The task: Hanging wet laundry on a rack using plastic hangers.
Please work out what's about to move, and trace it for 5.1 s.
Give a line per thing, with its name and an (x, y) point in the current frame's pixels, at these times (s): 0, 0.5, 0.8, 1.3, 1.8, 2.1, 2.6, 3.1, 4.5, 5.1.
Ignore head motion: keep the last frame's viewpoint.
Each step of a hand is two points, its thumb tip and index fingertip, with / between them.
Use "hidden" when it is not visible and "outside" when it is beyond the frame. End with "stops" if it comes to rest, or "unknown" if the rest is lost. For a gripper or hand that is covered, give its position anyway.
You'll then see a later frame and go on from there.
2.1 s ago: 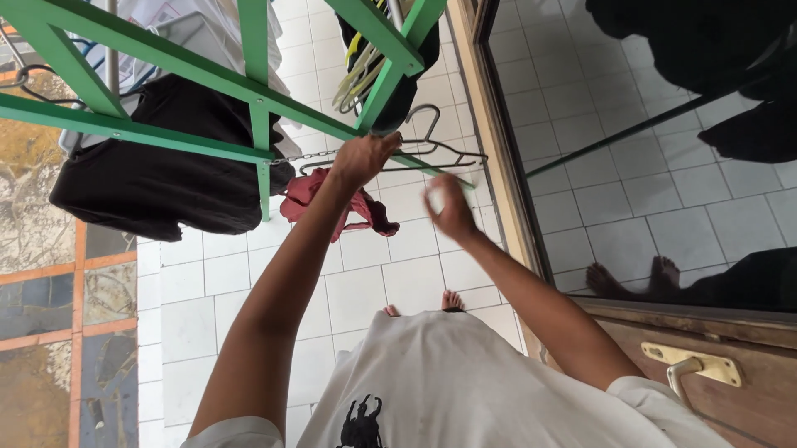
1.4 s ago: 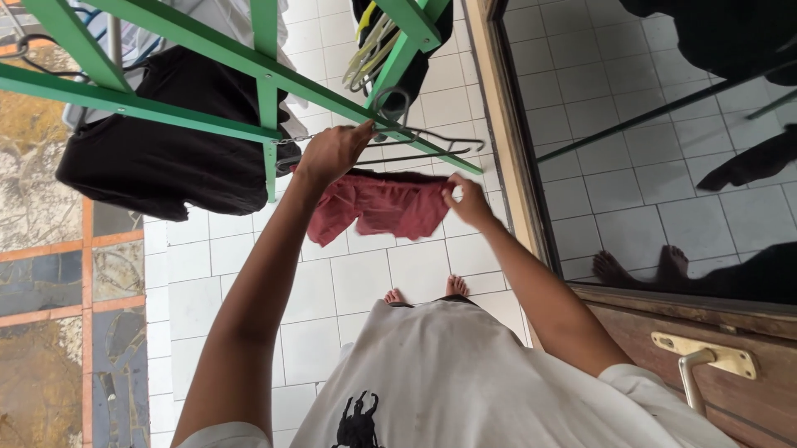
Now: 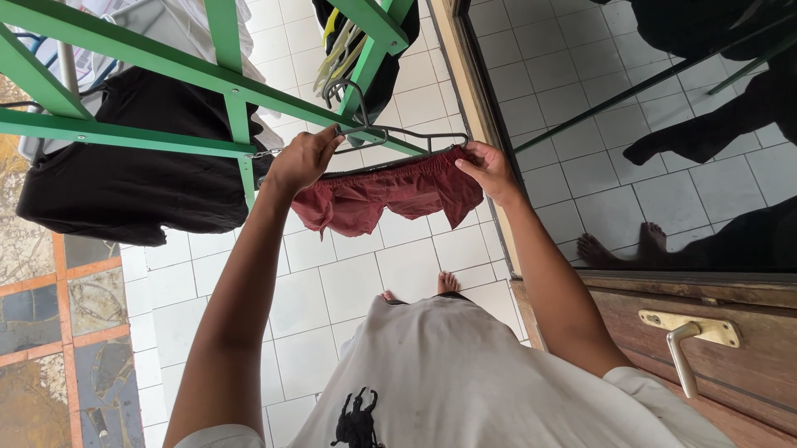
dark gray plastic hanger: (366, 142) (368, 143) (370, 145) (378, 148) (390, 152) (393, 153) (418, 160) (456, 163) (453, 160) (484, 151)
maroon shorts: (389, 195) (392, 197) (394, 200) (399, 201) (404, 198) (403, 191) (424, 200) (443, 200) (437, 187) (463, 190)
left hand: (338, 140)/(342, 133) (339, 139)/(342, 132) (339, 141)/(342, 136) (349, 145)/(353, 140) (360, 151)/(364, 142) (372, 153)/(374, 145) (393, 164)/(380, 135) (401, 215)/(398, 200) (444, 211)/(448, 215) (368, 322)/(358, 322)
right hand: (455, 163)/(459, 149) (462, 169)/(465, 153) (461, 170)/(463, 156) (464, 170)/(467, 154) (462, 167)/(457, 156) (454, 158)/(447, 148) (443, 160)/(435, 162) (467, 167)/(465, 162) (455, 162)/(453, 162) (477, 154)/(477, 154)

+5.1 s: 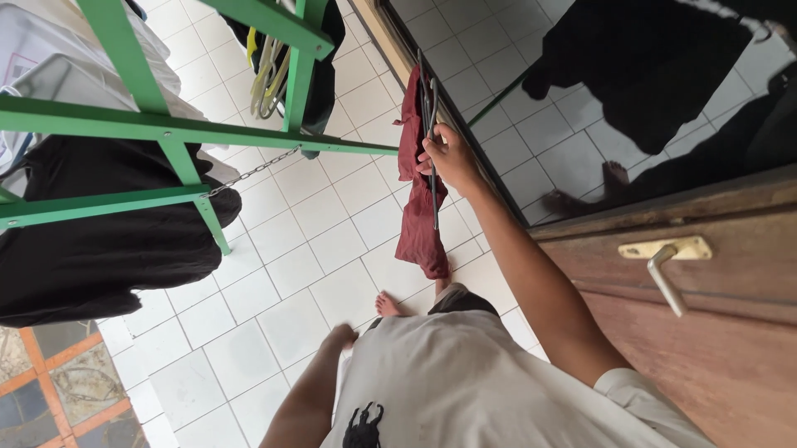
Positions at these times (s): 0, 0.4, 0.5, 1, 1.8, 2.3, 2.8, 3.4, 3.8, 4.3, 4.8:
dark gray plastic hanger: (430, 134) (441, 93) (444, 84) (424, 21) outside outside outside outside outside outside outside
maroon shorts: (420, 178) (436, 144) (441, 135) (426, 76) outside outside outside outside outside outside outside
left hand: (365, 329)/(356, 332) (381, 308)/(383, 316) (386, 294)/(390, 305) (399, 267)/(398, 276) (357, 193)/(362, 201) (353, 178)/(360, 187) (364, 145)/(371, 153) (379, 136)/(389, 144) (373, 128)/(380, 138) stops
right hand: (424, 140)/(424, 140) (435, 92)/(444, 100) (438, 73)/(445, 84) (422, 5)/(419, 12) outside outside outside outside outside outside outside

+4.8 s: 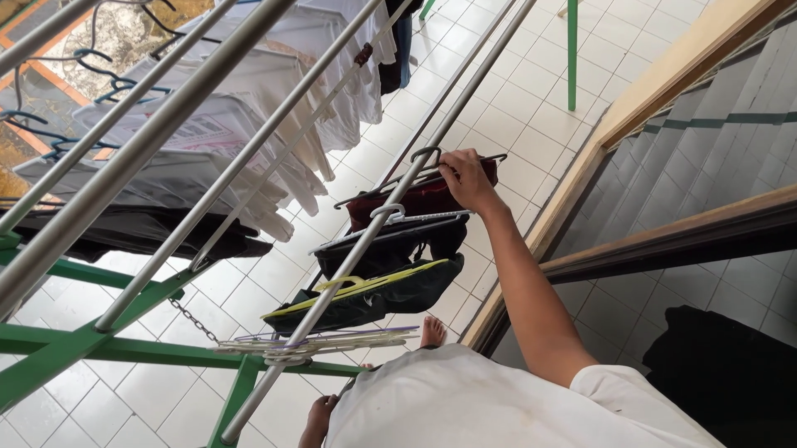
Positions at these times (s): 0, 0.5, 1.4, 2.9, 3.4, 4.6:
left hand: (339, 390)/(341, 397) (333, 389)/(335, 395) (285, 417)/(289, 412) outside outside outside
right hand: (440, 168)/(437, 167) (457, 167)/(456, 151) (426, 378)/(429, 379) outside outside (88, 295)/(96, 299)

